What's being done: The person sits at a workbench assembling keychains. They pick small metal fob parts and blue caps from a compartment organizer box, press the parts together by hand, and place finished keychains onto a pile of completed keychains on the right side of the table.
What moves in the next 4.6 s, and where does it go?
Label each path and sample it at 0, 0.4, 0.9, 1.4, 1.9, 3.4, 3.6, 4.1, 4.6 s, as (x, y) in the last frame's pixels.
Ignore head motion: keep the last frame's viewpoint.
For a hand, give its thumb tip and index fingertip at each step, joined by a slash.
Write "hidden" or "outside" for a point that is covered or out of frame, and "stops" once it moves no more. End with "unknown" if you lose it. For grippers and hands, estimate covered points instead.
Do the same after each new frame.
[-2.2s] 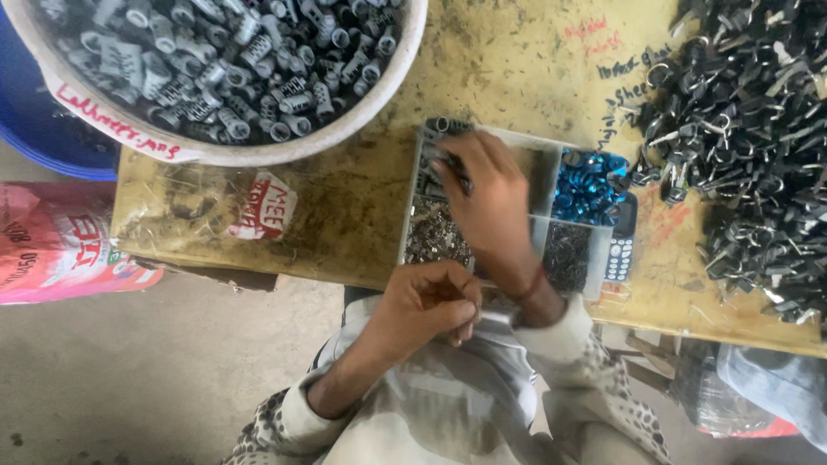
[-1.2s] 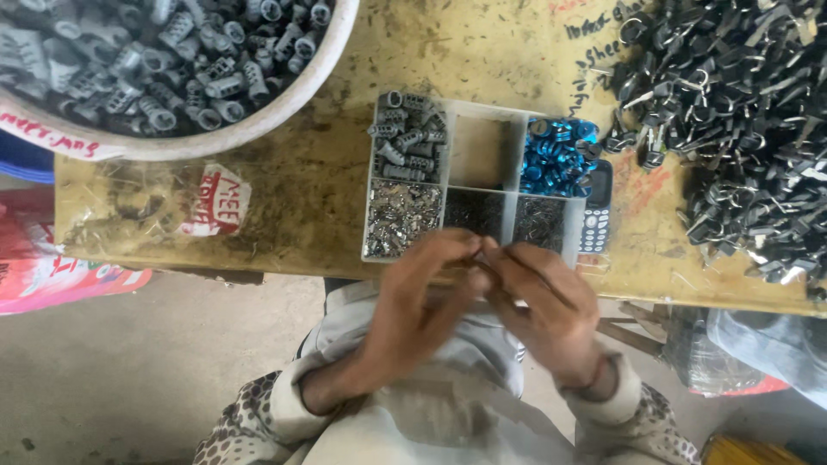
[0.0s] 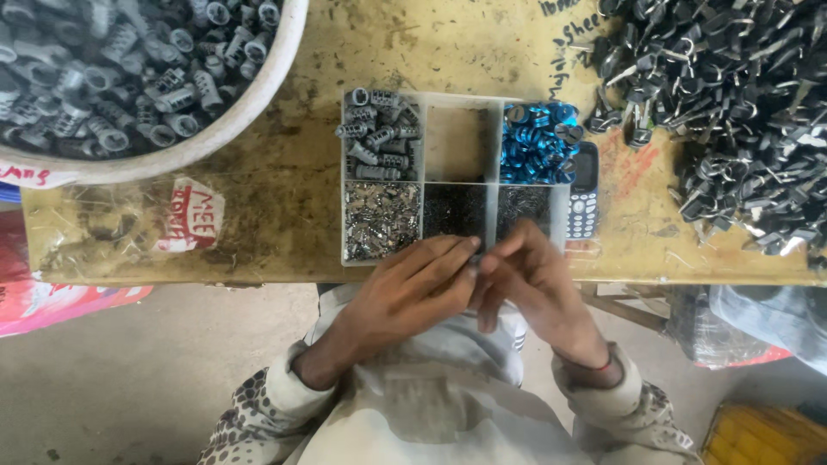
grey lock cylinder: (470, 262) (464, 256) (455, 249) (472, 266) (476, 276) (642, 174) stops
blue lock cap: (477, 261) (472, 254) (466, 245) (483, 264) (484, 278) (637, 183) stops
pair of black-headed keys on ring: hidden hidden (678, 148) (616, 249) (542, 272) (627, 210) stops
left hand: (458, 291)/(464, 270) (479, 286)/(480, 263) (463, 252)/(465, 232) (481, 272)/(488, 248) (475, 285)/(490, 257) (412, 238)/(414, 228) (437, 248)/(440, 233) (444, 241)/(449, 222) (459, 246)/(462, 229)
right hand: (489, 265)/(496, 258) (480, 275)/(485, 245) (689, 143)/(684, 142) (639, 234)/(644, 229) (540, 266)/(538, 257) (461, 235)/(467, 227) (478, 231)/(479, 225) (493, 236)/(487, 230) (487, 242)/(481, 236)

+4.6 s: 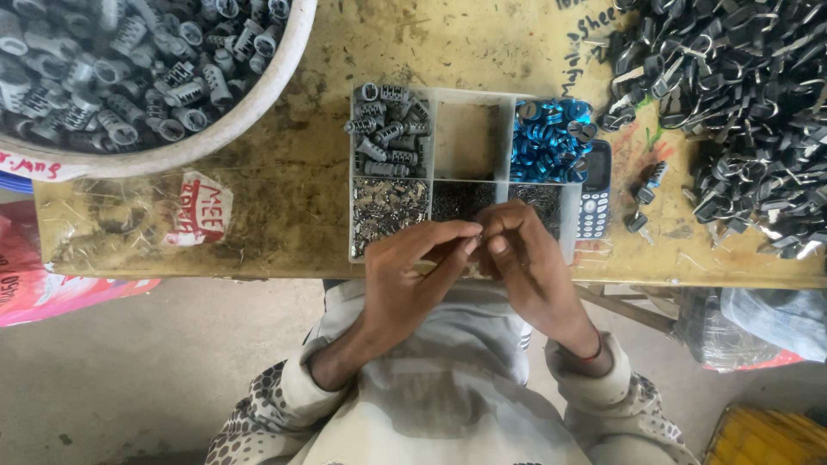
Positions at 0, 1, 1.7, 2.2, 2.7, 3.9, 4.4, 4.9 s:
grey lock cylinder: hidden hidden hidden hidden hidden (377, 137) (483, 259) (479, 264)
left hand: (468, 244)/(471, 226) (460, 246)/(469, 231) (460, 253)/(463, 246) (454, 249)/(455, 245) (476, 262)/(485, 255) (452, 303)/(451, 299) (451, 282)/(458, 276) (463, 270)/(456, 270)
right hand: (496, 240)/(490, 234) (488, 245)/(483, 231) (537, 235)/(538, 228) (549, 223)/(550, 215) (496, 270)/(506, 262) (372, 153)/(377, 120) (495, 269)/(473, 231) (491, 264)/(484, 248)

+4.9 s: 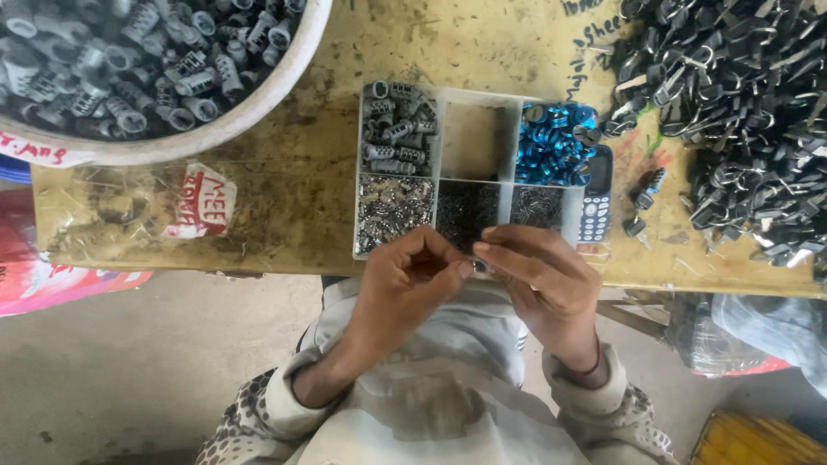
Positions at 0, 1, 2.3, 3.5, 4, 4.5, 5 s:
grey lock cylinder: (655, 181) (655, 181) (655, 181) (520, 224) (515, 224) hidden hidden
pair of black-headed keys on ring: (638, 216) (638, 216) (638, 216) (523, 253) (501, 246) hidden hidden
grey lock cylinder: (479, 265) (482, 272) (489, 307) (482, 274) (474, 270) hidden hidden
blue lock cap: hidden (576, 176) (497, 309) (492, 272) (485, 265) hidden hidden
left hand: (463, 271)/(456, 270) (478, 287)/(483, 276) (491, 319)/(509, 292) (488, 285)/(492, 261) (480, 280)/(482, 256) (427, 246)/(429, 239) (405, 234)/(399, 228)
right hand: (491, 266)/(485, 249) (584, 169)/(591, 165) (515, 322)/(506, 268) (501, 276)/(533, 256) (479, 295)/(509, 244) (539, 242)/(552, 207) (479, 242)/(488, 235)

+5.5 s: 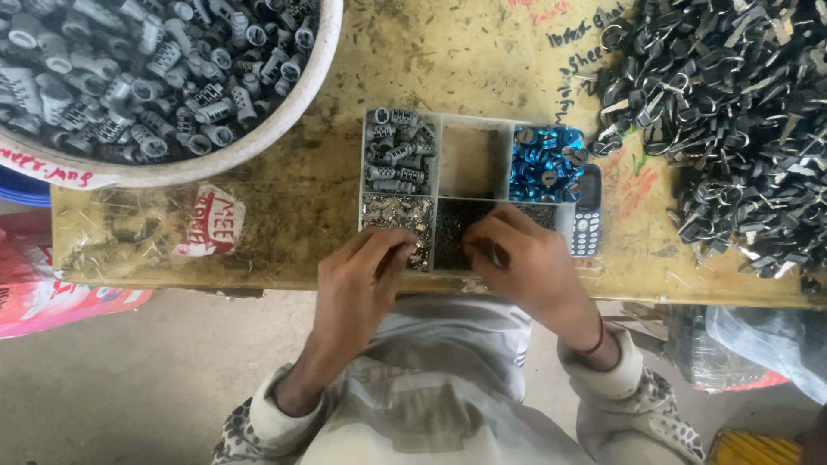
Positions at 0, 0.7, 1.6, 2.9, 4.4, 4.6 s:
left hand: (407, 252)/(410, 241) (467, 278)/(476, 261) (459, 264)/(463, 258) (473, 290)/(480, 279) (453, 286)/(456, 283) (462, 281)/(458, 279)
right hand: (477, 250)/(475, 237) (482, 277)/(477, 273) (537, 247)/(544, 239) (492, 290)/(503, 283) (482, 286)/(474, 243) (483, 277)/(479, 253)

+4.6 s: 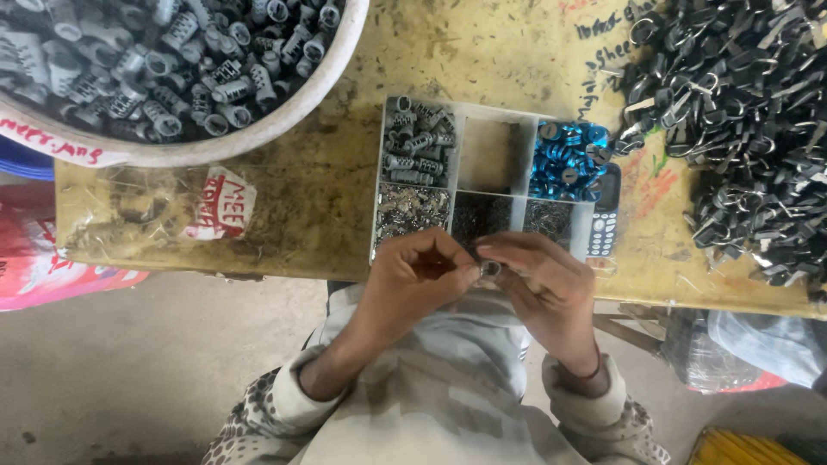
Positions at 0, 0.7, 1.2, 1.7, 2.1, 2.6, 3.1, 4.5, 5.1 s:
grey lock cylinder: (491, 269) (474, 268) (488, 271) (483, 270) (479, 268) (475, 272) (479, 274) (479, 277) (462, 264)
blue lock cap: hidden hidden hidden hidden (560, 149) (608, 143) (487, 280) (484, 274) (472, 260)
left hand: (473, 274)/(468, 272) (470, 276)/(472, 268) (483, 280)/(489, 267) (480, 276)/(486, 264) (477, 276)/(483, 264) (473, 279)/(480, 265) (470, 281)/(483, 276) (463, 308)/(478, 283) (476, 275)/(482, 250)
right hand: (493, 271)/(491, 248) (508, 283)/(490, 259) (592, 176)/(628, 147) (565, 191)/(574, 155) (570, 160)/(572, 136) (637, 141)/(647, 125) (507, 297)/(504, 264) (496, 282)/(499, 273) (647, 202)/(632, 193)

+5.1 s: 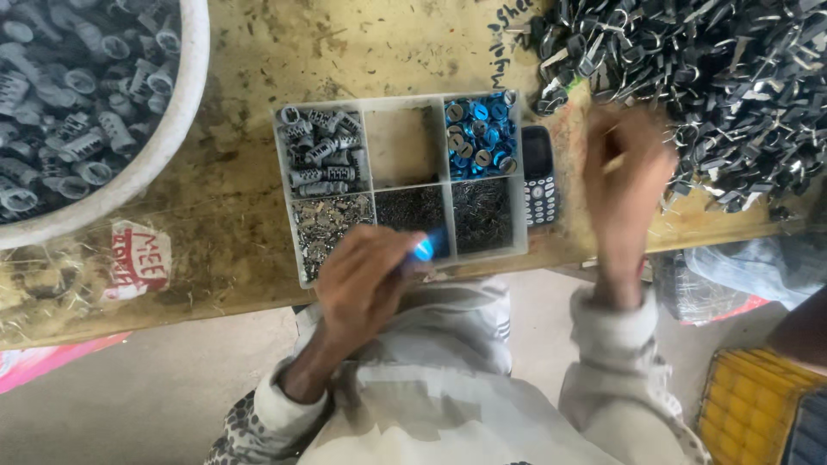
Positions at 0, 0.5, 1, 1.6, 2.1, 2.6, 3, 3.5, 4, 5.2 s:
grey lock cylinder: (413, 256) (418, 252) (427, 267) (505, 208) (575, 154) stops
blue lock cap: (423, 249) (427, 246) (435, 269) (510, 214) (577, 165) stops
pair of black-headed keys on ring: hidden (701, 133) (462, 263) (668, 164) (580, 188) stops
left hand: (426, 265)/(421, 239) (423, 258)/(424, 235) (424, 275)/(428, 249) (428, 258)/(421, 227) (363, 247)/(354, 246) (411, 254)/(406, 235) (414, 248)/(412, 225) (426, 250)/(429, 226) (428, 275)/(436, 253) (422, 270)/(422, 262)
right hand: (590, 151)/(574, 145) (664, 161)/(672, 149) (482, 265)/(472, 251) (579, 196)/(605, 152) (426, 241)/(427, 229) (431, 232)/(428, 220) (450, 247)/(450, 236) (450, 248)/(449, 242) (450, 272)/(446, 263) (492, 219)/(496, 210)

